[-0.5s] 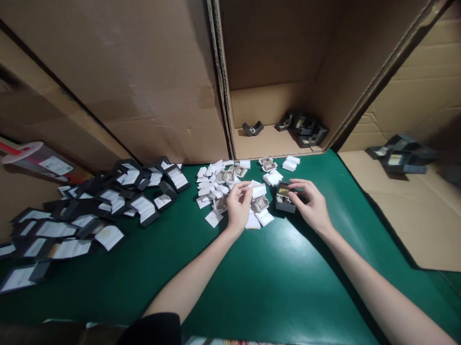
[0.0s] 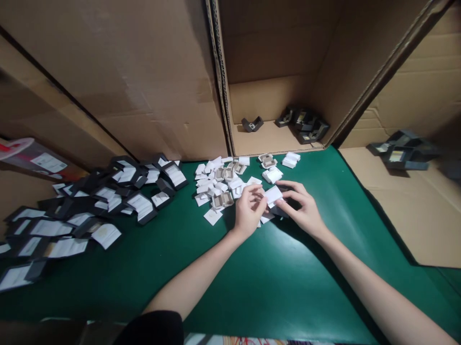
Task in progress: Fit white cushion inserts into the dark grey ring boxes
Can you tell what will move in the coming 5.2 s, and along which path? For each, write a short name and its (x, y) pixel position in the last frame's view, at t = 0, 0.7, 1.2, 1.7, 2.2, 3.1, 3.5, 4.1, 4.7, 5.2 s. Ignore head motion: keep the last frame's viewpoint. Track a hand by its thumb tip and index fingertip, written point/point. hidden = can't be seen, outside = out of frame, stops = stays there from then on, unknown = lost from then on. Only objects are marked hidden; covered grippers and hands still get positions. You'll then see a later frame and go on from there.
dark grey ring box: (279, 207) (278, 193) (278, 192) (279, 189) stops
white square lid insert: (273, 196) (295, 188) (286, 196) (280, 191) (280, 194) (276, 190) (277, 189) (280, 191) hidden hidden
left hand: (268, 199)/(260, 188) (280, 210)/(278, 209) (277, 211)/(279, 206) (274, 210)/(280, 206) (275, 211)/(284, 208) (275, 213)/(281, 206) (276, 214)/(280, 205) stops
right hand: (279, 201)/(278, 200) (299, 189)/(299, 189) (287, 197)/(288, 190) (287, 195)/(287, 199) (285, 195)/(285, 199) (283, 198)/(281, 203) (283, 198)/(278, 197) (284, 199)/(279, 191) stops

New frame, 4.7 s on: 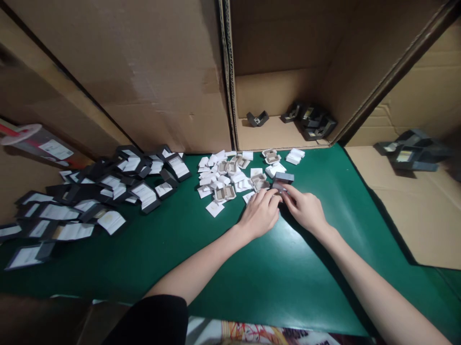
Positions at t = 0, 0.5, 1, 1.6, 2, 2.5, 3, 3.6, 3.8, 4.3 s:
dark grey ring box: (283, 182) (283, 182) (283, 182) (284, 182) (286, 187) (285, 186) (287, 184) (282, 184) (278, 191) (281, 196)
flat white square insert: hidden hidden hidden hidden (269, 214) (269, 214) (272, 217) (295, 187) stops
left hand: (277, 209)/(278, 202) (276, 209)/(278, 202) (277, 209)/(279, 202) (277, 208)/(282, 198) (250, 196)/(258, 189) (241, 188)/(243, 189) (263, 202)/(278, 197) (267, 205)/(282, 201) (269, 207)/(286, 204) (272, 211)/(287, 208)
right hand: (284, 195)/(279, 185) (284, 195)/(280, 186) (284, 195)/(280, 186) (284, 195)/(281, 186) (286, 195)/(285, 184) (280, 206)/(277, 204) (269, 222)/(278, 214) (298, 189)/(302, 188) (301, 187)/(301, 180) (300, 187)/(300, 180)

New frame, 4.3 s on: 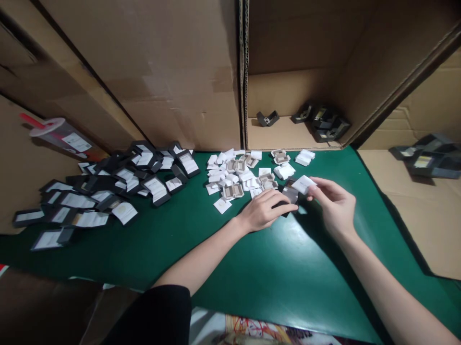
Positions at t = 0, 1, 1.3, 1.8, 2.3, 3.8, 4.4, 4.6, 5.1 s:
dark grey ring box: (290, 196) (293, 201) (292, 200) (294, 202) (299, 203) (301, 195) stops
flat white square insert: (303, 185) (293, 192) (291, 191) (292, 194) (297, 199) (297, 195) stops
left hand: (279, 210)/(295, 208) (280, 213)/(291, 212) (278, 211)/(289, 212) (282, 216)/(291, 216) (283, 217)/(295, 219) (262, 189)/(267, 181) (273, 197)/(276, 188) (271, 197)/(269, 196) (273, 195)/(268, 195)
right hand: (310, 188)/(309, 181) (301, 192)/(297, 185) (299, 192)/(298, 180) (297, 192)/(299, 185) (300, 190)/(298, 188) (303, 193)/(307, 180) (303, 193)/(305, 181) (303, 193)/(304, 181) (298, 193)/(307, 178)

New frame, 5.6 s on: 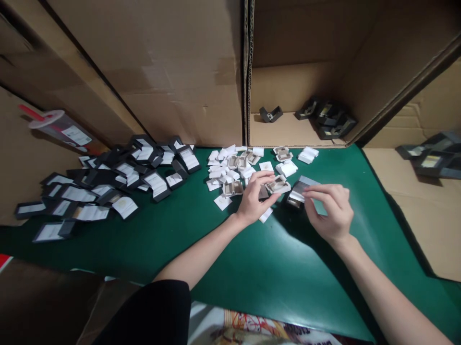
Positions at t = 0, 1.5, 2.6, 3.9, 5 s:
dark grey ring box: (302, 193) (307, 187) (297, 193) (293, 186) (289, 189)
white ring cushion insert: (276, 187) (288, 193) (300, 190) (290, 194) (281, 198)
left hand: (278, 197)/(274, 181) (287, 209)/(284, 187) (285, 208)/(289, 199) (282, 201)/(279, 201) (289, 206)/(281, 194)
right hand: (305, 197)/(305, 197) (289, 207)/(293, 194) (300, 201)/(304, 188) (288, 200)/(288, 195) (296, 198)/(289, 194)

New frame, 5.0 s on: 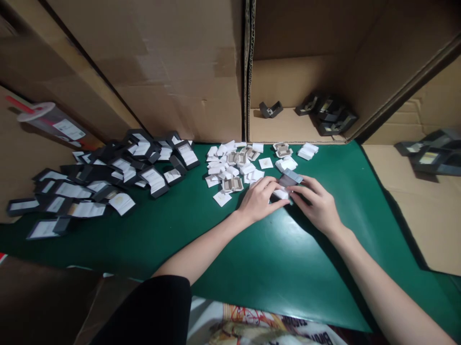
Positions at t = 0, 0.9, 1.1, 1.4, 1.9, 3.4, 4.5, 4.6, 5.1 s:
dark grey ring box: (288, 185) (288, 185) (287, 184) (284, 186) (284, 184) (272, 184) (273, 182) (274, 182) (283, 191)
white ring cushion insert: (281, 194) (279, 193) (278, 191) (274, 193) (271, 188) (268, 194) (269, 192) (271, 194) (279, 199)
left hand: (288, 202)/(280, 190) (277, 195)/(276, 190) (279, 195)/(277, 189) (276, 195)/(274, 193) (274, 196)/(273, 195) (263, 207)/(276, 196) (266, 210)/(276, 197) (267, 211)/(279, 199) (262, 203)/(273, 192)
right hand: (295, 194)/(288, 190) (288, 194)/(288, 194) (288, 194)/(288, 194) (289, 195)/(286, 196) (294, 198)/(283, 194) (282, 199)/(274, 191) (283, 200)/(274, 192) (283, 201)/(276, 192) (284, 199)/(282, 196)

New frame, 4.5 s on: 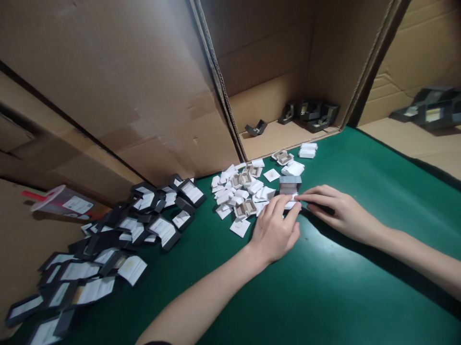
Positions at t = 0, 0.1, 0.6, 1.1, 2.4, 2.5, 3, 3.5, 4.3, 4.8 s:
dark grey ring box: (290, 190) (292, 190) (305, 196) (306, 196) (303, 197) (303, 198) (282, 227) (164, 189) (202, 188) (202, 188)
white ring cushion insert: (291, 202) (294, 203) (305, 207) (306, 205) (301, 209) (300, 210) (279, 237) (168, 196) (203, 191) (203, 191)
left hand: (296, 224)/(301, 205) (298, 226)/(305, 207) (288, 217)/(295, 200) (263, 206)/(269, 190) (302, 232)/(299, 208) (301, 229)/(297, 208) (266, 218)/(276, 216) (158, 186)/(161, 180) (257, 217)/(255, 192) (279, 216)/(279, 204)
right hand: (310, 207)/(296, 200) (311, 207)/(298, 200) (311, 205)/(306, 202) (312, 203)/(307, 202) (309, 210)/(300, 204) (308, 213)/(299, 206) (312, 222)/(304, 225) (308, 221)/(301, 221) (377, 155)/(374, 148) unknown

